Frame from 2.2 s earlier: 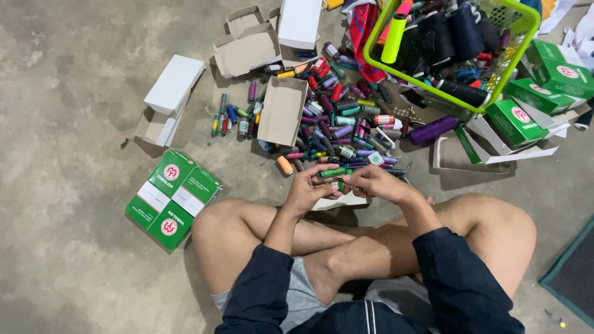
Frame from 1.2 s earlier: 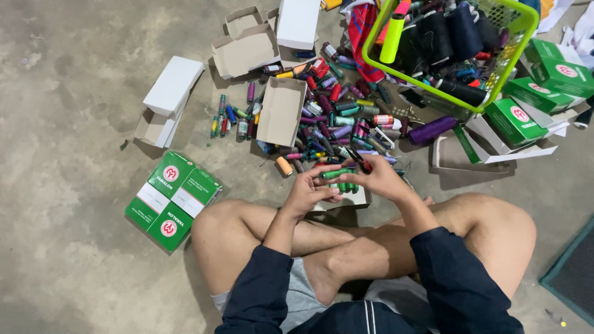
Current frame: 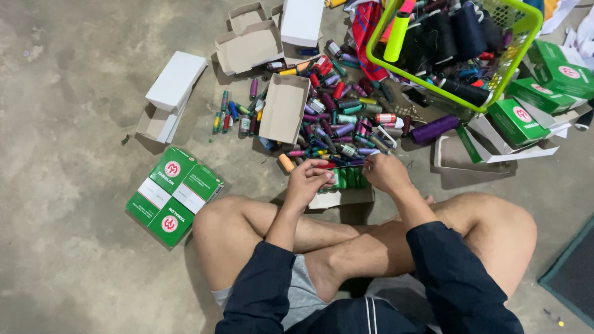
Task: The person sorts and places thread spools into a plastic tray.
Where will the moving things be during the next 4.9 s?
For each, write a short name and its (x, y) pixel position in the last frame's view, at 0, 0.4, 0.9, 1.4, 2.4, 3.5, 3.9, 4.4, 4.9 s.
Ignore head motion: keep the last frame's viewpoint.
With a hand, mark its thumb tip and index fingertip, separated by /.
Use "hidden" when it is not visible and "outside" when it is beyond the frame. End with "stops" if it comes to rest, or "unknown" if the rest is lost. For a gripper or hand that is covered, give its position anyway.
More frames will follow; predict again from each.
red and black thread snips: hidden hidden hidden (388, 160) (365, 155) (385, 178) (390, 184) (396, 191) (403, 199)
left hand: (330, 175)/(327, 163) (330, 176)/(327, 163) (330, 176)/(328, 163) (326, 171)/(325, 159) (325, 169)/(318, 152) (307, 170)/(320, 168) (326, 176)/(329, 169) (323, 188)/(326, 182) (326, 201)/(328, 193)
right hand: (364, 172)/(367, 171) (369, 180)/(375, 182) (364, 195)/(364, 196) (388, 169)/(391, 169) (347, 167)/(348, 163) (385, 184)/(387, 181) (378, 185)/(383, 181) (385, 189)/(388, 181) (378, 208)/(360, 202)

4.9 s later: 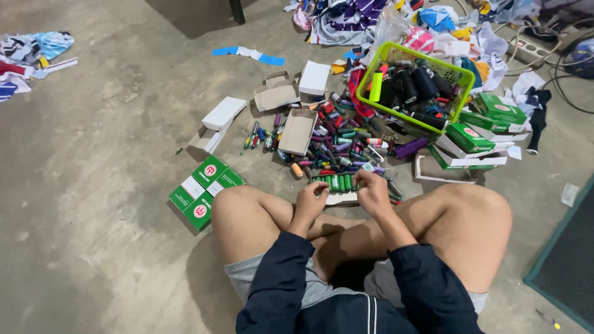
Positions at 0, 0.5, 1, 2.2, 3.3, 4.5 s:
left hand: (328, 190)/(330, 184) (332, 185)/(334, 181) (331, 172)/(334, 169) (363, 172)/(365, 175) (347, 196)/(348, 193) (350, 218)/(368, 195)
right hand: (367, 191)/(353, 185) (372, 193)/(361, 184) (355, 191)/(352, 174) (348, 184)/(331, 181) (344, 172)/(346, 169) (352, 173)/(353, 150)

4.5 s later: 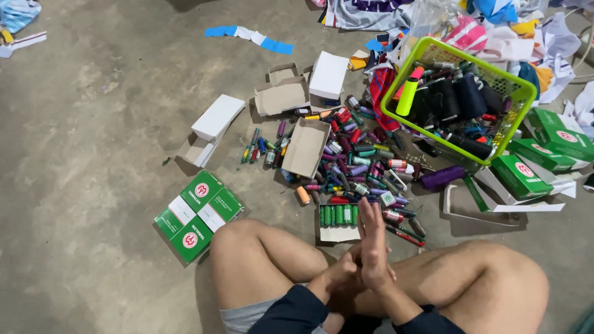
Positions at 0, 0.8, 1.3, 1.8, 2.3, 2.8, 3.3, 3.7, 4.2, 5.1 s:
empty shallow cardboard box: (305, 148) (305, 148) (305, 148) (305, 148) (305, 148) (303, 150) (288, 135) (289, 138) (299, 146) (271, 160)
left hand: (365, 281)/(389, 252) (348, 221)/(347, 230) (308, 204)/(305, 212) (319, 222)/(315, 226) (318, 219)/(317, 222) (314, 187)/(298, 167) (301, 170)/(293, 168) (299, 169)/(292, 170) (304, 174)/(300, 174) (323, 185)/(319, 176)
right hand: (375, 252)/(375, 204) (367, 216)/(369, 203) (383, 210)/(385, 211) (377, 227)/(382, 228) (380, 227)/(384, 222) (375, 215)/(380, 210) (379, 208)/(382, 200) (385, 205)/(389, 199) (383, 203)/(388, 196) (380, 204)/(384, 193)

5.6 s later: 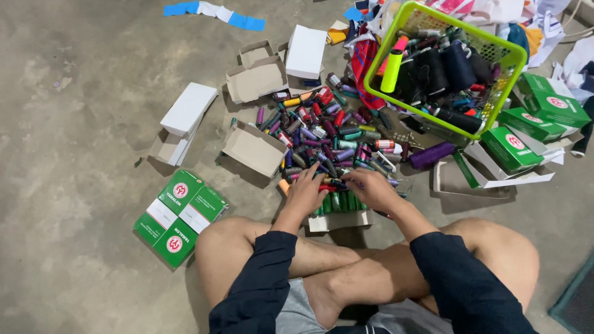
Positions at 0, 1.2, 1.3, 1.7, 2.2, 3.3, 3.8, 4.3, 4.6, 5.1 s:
left hand: (327, 193)/(324, 175) (321, 182)/(325, 166) (329, 181)/(334, 168) (343, 159)/(342, 150) (335, 158)/(328, 147) (335, 174)/(333, 155) (338, 171)/(337, 156) (338, 170)/(337, 163) (329, 169)/(334, 164) (332, 171)/(334, 159)
right hand: (347, 184)/(342, 179) (353, 179)/(351, 167) (354, 178)/(352, 165) (355, 171)/(352, 160) (356, 172)/(353, 161) (355, 185)/(353, 175) (365, 170)/(368, 160) (364, 173)/(367, 159) (381, 173)/(388, 158) (376, 178)/(386, 165)

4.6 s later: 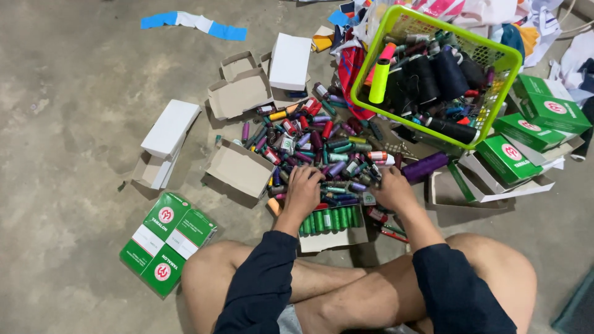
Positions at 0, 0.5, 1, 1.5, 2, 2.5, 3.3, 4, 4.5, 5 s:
large black thread cone: (422, 80) (422, 80) (422, 80) (422, 80) (422, 80) (422, 80) (422, 80) (422, 79) (422, 79) (414, 71)
left hand: (319, 186)/(323, 180) (321, 187)/(322, 176) (322, 186)/(324, 179) (322, 185)/(323, 177) (324, 183)/(325, 177) (353, 188)/(355, 178) (432, 216)/(424, 214) (453, 106)/(455, 71) (433, 93)/(433, 42) (428, 76)/(431, 59)
right hand: (372, 188)/(379, 171) (367, 193)/(377, 178) (365, 193)/(375, 179) (366, 185)/(371, 176) (356, 183)/(358, 173) (359, 189)/(359, 174) (376, 193)/(369, 190) (476, 116)/(480, 110) (472, 116)/(477, 109) (450, 123)/(454, 115)

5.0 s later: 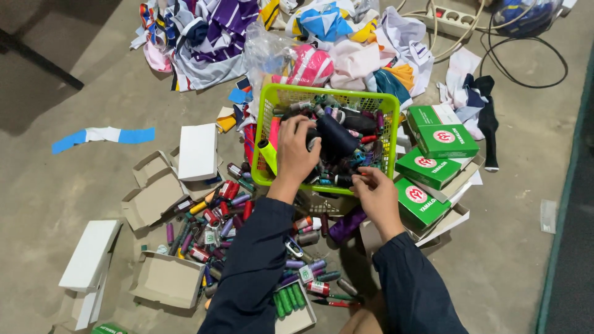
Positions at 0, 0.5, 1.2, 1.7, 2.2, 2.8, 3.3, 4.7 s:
large navy thread cone: (337, 135) (337, 135) (337, 135) (340, 144) (339, 154) stops
small green thread spool: hidden hidden hidden hidden (276, 247) outside outside outside
left hand: (319, 142)/(314, 128) (330, 162)/(332, 153) (335, 164)/(334, 168) (332, 176)/(327, 169) (276, 256)/(268, 247) outside outside outside
right hand: (353, 181)/(357, 170) (348, 192)/(350, 173) (344, 192)/(350, 174) (345, 192)/(351, 173) (350, 192)/(355, 174) outside outside outside

